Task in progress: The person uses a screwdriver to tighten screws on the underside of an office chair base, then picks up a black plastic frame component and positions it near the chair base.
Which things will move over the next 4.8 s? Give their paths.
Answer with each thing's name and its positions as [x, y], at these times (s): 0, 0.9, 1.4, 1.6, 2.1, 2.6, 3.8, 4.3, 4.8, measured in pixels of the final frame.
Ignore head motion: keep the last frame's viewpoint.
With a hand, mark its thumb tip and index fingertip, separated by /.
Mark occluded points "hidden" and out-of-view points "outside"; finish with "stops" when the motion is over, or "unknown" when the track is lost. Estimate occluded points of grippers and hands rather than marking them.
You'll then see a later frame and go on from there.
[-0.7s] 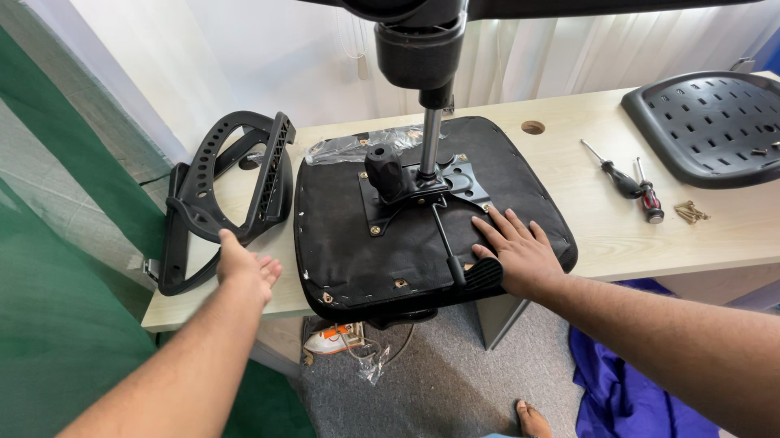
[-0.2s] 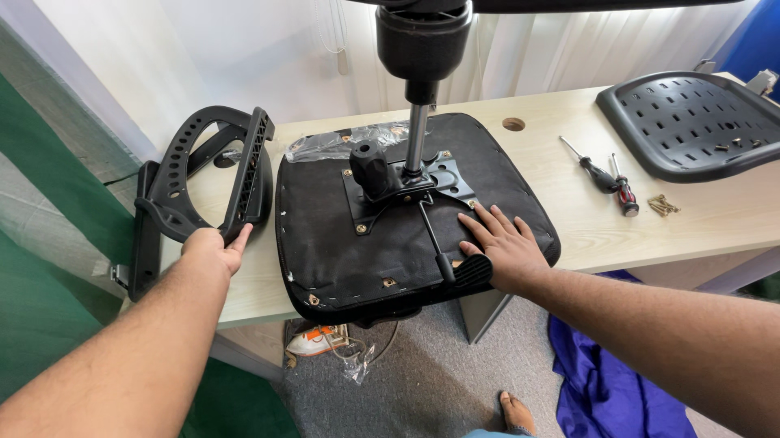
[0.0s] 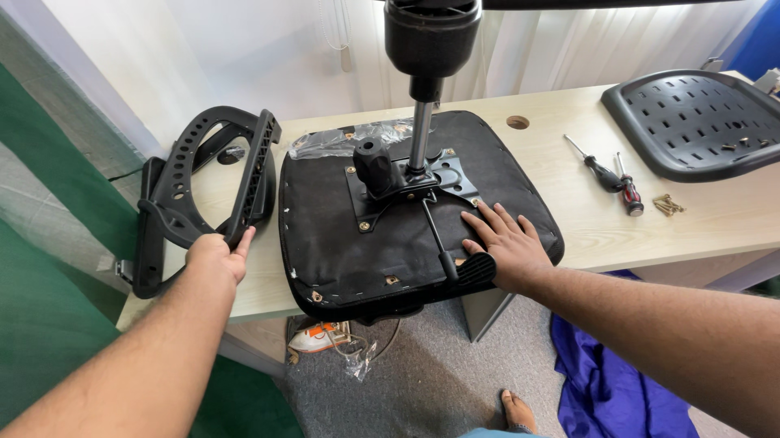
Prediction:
black plastic armrest frame: [252, 175] [267, 278] [223, 354] [223, 356] [219, 371] [181, 430] [395, 406] [420, 331] [422, 314]
left hand: [221, 237]/[222, 228] [193, 349]/[218, 345] [123, 404]/[156, 400] [125, 400]/[158, 403] [95, 407]/[133, 403] outside/[4, 362] [256, 387]/[280, 397] [299, 326]/[324, 344] [297, 304]/[329, 328]
right hand: [466, 247]/[466, 214] [448, 220]/[444, 200] [359, 294]/[335, 255] [351, 290]/[344, 266] [351, 311]/[359, 295] [354, 380]/[364, 364] [508, 402]/[501, 405] [516, 322]/[511, 331] [514, 306]/[509, 313]

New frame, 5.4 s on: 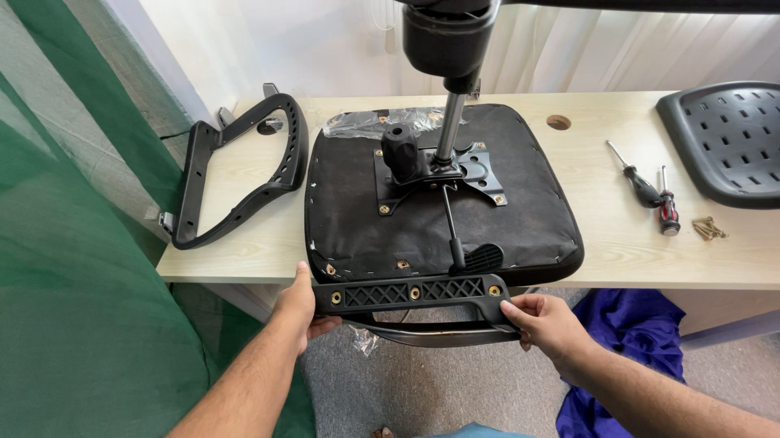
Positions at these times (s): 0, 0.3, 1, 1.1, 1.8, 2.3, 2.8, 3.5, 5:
black plastic armrest frame: [413, 294] [413, 284] [406, 269] [405, 268] [405, 267] [409, 265] [429, 263] [436, 266] [429, 264]
left hand: [302, 264]/[327, 294] [303, 256]/[326, 287] [304, 258]/[320, 272] [304, 258]/[315, 271] [313, 255]/[311, 265] [316, 254]/[317, 262] [332, 264]/[332, 271] [338, 268]/[339, 269] [330, 265]/[338, 270]
right hand: [502, 303]/[499, 314] [503, 289]/[498, 300] [497, 273]/[511, 275] [496, 272]/[514, 275] [495, 272]/[505, 278] [502, 271]/[506, 269] [521, 262]/[517, 255] [536, 264]/[532, 253] [516, 253]/[525, 252]

